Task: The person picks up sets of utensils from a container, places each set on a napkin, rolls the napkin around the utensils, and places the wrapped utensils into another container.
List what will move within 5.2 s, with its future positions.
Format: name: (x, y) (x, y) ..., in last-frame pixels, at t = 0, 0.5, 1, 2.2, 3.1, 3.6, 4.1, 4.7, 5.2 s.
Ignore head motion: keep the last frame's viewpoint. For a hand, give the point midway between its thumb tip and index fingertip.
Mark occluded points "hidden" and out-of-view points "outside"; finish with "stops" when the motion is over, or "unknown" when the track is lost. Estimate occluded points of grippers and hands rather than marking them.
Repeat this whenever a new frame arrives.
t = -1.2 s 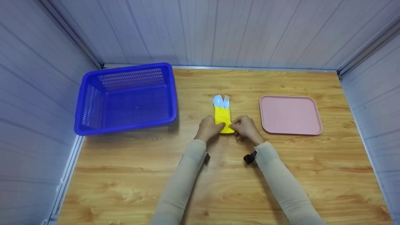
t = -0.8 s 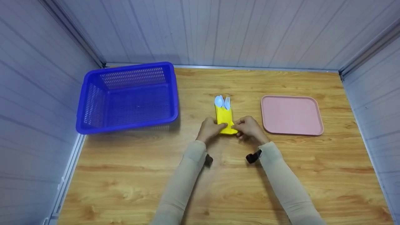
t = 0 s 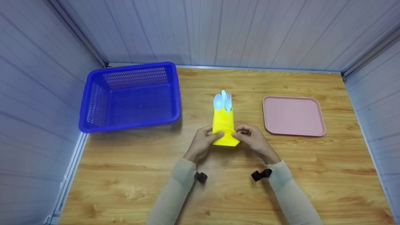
yellow napkin bundle with light blue utensils: (224, 120) (223, 123) (218, 120) (227, 123) (215, 116) (172, 86) (163, 91) (165, 99) (163, 103)
left hand: (222, 127) (220, 131) (220, 129) (225, 132) (213, 127) (172, 98) (162, 100) (160, 106) (157, 110)
right hand: (231, 132) (231, 135) (229, 128) (230, 135) (230, 137) (234, 140) (233, 144) (233, 148) (229, 150)

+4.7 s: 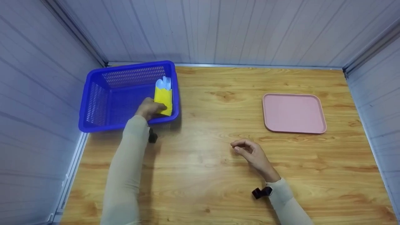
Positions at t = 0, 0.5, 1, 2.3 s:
right hand: (232, 146) (228, 148) (226, 150) (224, 153)

